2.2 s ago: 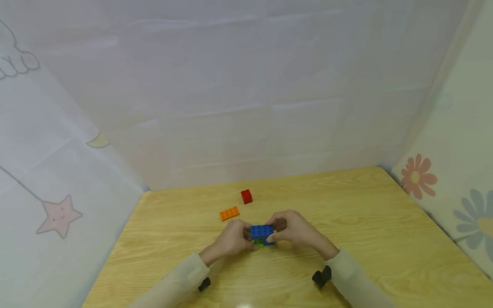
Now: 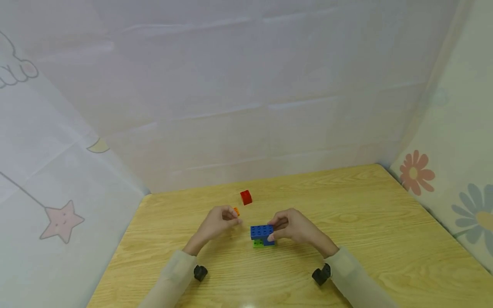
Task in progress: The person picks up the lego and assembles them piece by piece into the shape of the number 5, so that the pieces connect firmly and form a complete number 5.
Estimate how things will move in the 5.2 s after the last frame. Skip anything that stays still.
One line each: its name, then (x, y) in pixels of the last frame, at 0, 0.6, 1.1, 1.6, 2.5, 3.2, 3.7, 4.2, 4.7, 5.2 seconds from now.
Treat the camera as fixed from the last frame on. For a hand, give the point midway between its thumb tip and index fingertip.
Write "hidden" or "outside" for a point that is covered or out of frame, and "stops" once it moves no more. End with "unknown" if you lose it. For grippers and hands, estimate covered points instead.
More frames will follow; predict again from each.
left hand: (233, 221) (232, 207) (233, 198) (233, 195) (237, 195) (238, 196) stops

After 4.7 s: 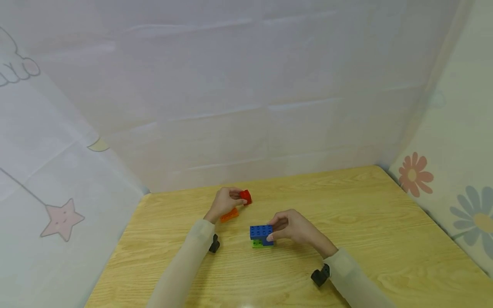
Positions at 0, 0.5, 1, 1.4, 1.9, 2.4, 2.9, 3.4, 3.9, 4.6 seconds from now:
red square lego brick: (246, 197) (245, 200) (244, 202) (246, 205) (250, 210) (251, 213) (250, 216) (250, 217) (252, 221) (254, 223)
left hand: (239, 197) (238, 199) (237, 202) (240, 204) (242, 209) (243, 212) (243, 215) (243, 216) (245, 220) (248, 223)

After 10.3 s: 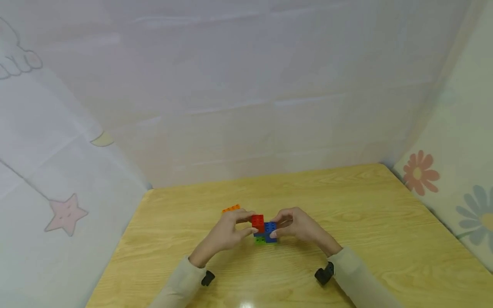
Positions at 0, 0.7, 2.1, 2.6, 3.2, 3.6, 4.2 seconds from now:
left hand: (252, 222) (252, 220) (253, 222) (253, 223) (255, 223) (252, 222) (237, 214)

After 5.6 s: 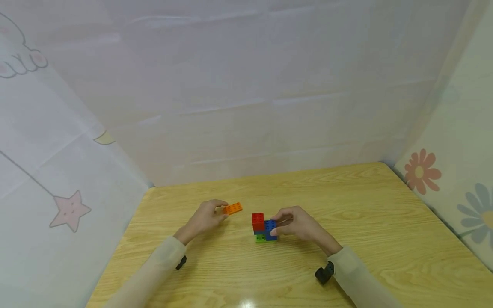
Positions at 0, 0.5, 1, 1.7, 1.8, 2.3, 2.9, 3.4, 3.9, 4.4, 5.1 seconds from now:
orange flat lego plate: (233, 209) (233, 209) (232, 209) (232, 209) (231, 208) (233, 207) (236, 204) (241, 204) (245, 204) (252, 208) (259, 213)
left hand: (222, 211) (222, 211) (223, 213) (223, 212) (223, 212) (223, 208) (226, 206) (229, 205) (234, 205) (240, 207) (247, 212)

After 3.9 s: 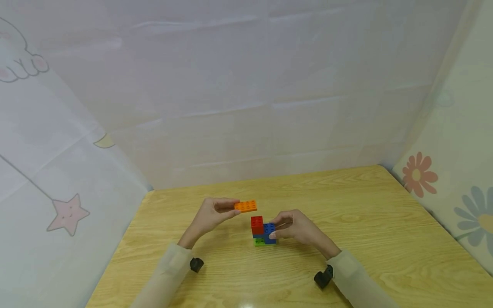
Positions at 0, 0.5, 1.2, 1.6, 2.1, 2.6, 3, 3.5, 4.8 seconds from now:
orange flat lego plate: (246, 206) (253, 210) (260, 215) (261, 218) stops
left hand: (234, 207) (240, 210) (247, 215) (249, 218) (251, 219) stops

